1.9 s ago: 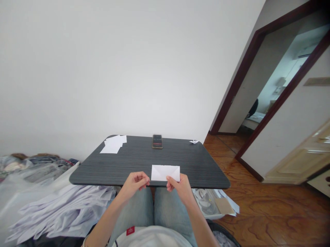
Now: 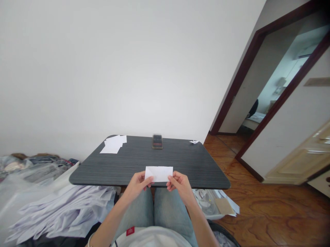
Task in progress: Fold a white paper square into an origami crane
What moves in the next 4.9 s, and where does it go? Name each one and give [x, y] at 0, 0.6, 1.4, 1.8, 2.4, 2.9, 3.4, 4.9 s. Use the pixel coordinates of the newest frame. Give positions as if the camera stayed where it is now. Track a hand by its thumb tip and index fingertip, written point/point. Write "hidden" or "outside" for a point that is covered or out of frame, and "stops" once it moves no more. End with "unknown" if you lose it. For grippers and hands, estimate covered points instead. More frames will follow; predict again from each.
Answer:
left hand: [154, 177]/[154, 180] [150, 171]/[151, 177] [150, 174]/[148, 176] [153, 176]/[150, 178] [154, 175]/[154, 170] [154, 177]/[159, 176] [153, 174]/[158, 176] [154, 179]/[154, 180]
right hand: [168, 176]/[170, 181] [169, 175]/[171, 180] [174, 168]/[170, 166] [166, 175]/[163, 176] [166, 177]/[163, 178] [167, 177]/[163, 178] [167, 176]/[164, 172] [166, 181]/[164, 180]

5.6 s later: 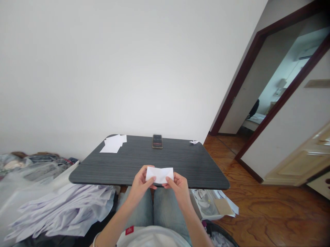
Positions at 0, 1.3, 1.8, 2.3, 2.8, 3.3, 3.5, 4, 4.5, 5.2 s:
left hand: [157, 178]/[156, 170] [160, 180]/[157, 173] [160, 180]/[156, 173] [159, 179]/[149, 160] [157, 176]/[153, 170] [157, 177]/[152, 166] [159, 179]/[152, 165] [160, 181]/[155, 166] stops
right hand: [166, 177]/[165, 179] [165, 176]/[166, 180] [166, 175]/[171, 174] [165, 177]/[163, 174] [164, 178]/[162, 175] [166, 176]/[163, 175] [166, 176]/[164, 175] [166, 176]/[164, 176] [163, 179]/[163, 176] [161, 184]/[163, 172]

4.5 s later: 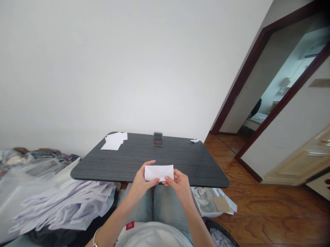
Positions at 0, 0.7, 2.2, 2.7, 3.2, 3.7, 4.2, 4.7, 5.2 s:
left hand: [160, 180]/[155, 163] [160, 179]/[156, 162] [156, 173]/[151, 162] [154, 170]/[149, 174] [154, 171]/[146, 166] [160, 173]/[153, 162] [159, 175]/[153, 165] [162, 179]/[156, 164] [161, 179]/[156, 165]
right hand: [164, 176]/[164, 173] [162, 181]/[164, 170] [169, 172]/[168, 172] [170, 171]/[169, 172] [168, 171]/[168, 170] [165, 174]/[164, 171] [166, 175]/[165, 178] [165, 175]/[163, 173] [163, 177]/[162, 180]

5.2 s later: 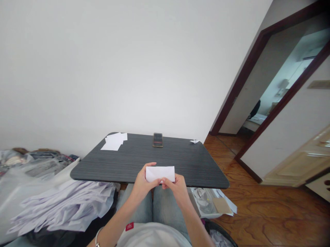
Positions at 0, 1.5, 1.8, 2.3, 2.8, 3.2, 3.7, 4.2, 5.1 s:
white paper square: [160, 174] [167, 170] [162, 171] [160, 170] [158, 169] [156, 166] [158, 169] stops
left hand: [161, 180]/[156, 165] [149, 174]/[144, 159] [159, 178]/[159, 180] [158, 175]/[159, 175] [156, 174]/[157, 172] [155, 170]/[157, 167] [159, 174]/[158, 167] [157, 173]/[153, 162] [146, 165]/[151, 165]
right hand: [162, 178]/[162, 180] [168, 173]/[167, 176] [163, 175]/[163, 176] [159, 178]/[158, 179] [165, 176]/[165, 178] [173, 173]/[172, 176] [163, 172]/[162, 177] stops

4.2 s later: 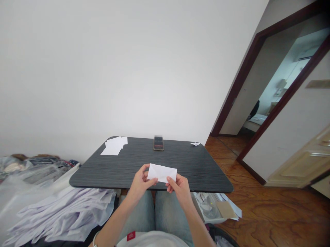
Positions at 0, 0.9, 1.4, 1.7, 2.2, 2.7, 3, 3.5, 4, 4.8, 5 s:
white paper square: [162, 174] [162, 173] [158, 171] [157, 178] [159, 174] [158, 184] [157, 187] [159, 180] [157, 184] stops
left hand: [159, 179]/[154, 167] [148, 170]/[153, 170] [151, 174]/[153, 174] [151, 172]/[153, 173] [152, 176]/[155, 171] [154, 177]/[155, 176] [154, 177]/[153, 168] [155, 181]/[156, 174] [153, 177]/[154, 176] [159, 182]/[156, 180] [159, 180]/[156, 181]
right hand: [167, 176]/[166, 181] [167, 177]/[166, 180] [169, 176]/[172, 165] [168, 177]/[167, 181] [170, 175]/[169, 180] [170, 177]/[170, 170] [165, 185]/[163, 179] [165, 181]/[164, 174] [163, 184]/[162, 190] [162, 182]/[164, 187] [163, 181]/[164, 186]

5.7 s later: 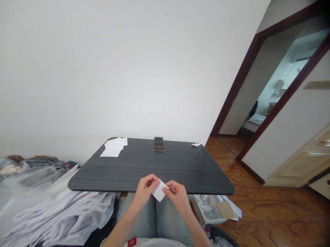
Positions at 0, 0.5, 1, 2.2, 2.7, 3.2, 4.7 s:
white paper square: [160, 190] [158, 192] [162, 188] [162, 186] [163, 186] [166, 187] [166, 184]
right hand: [162, 187]/[163, 189] [163, 188]/[162, 195] [167, 184]/[165, 192] [167, 183]/[165, 193] [169, 183]/[166, 192] [172, 180]/[172, 191] [167, 188]/[167, 192]

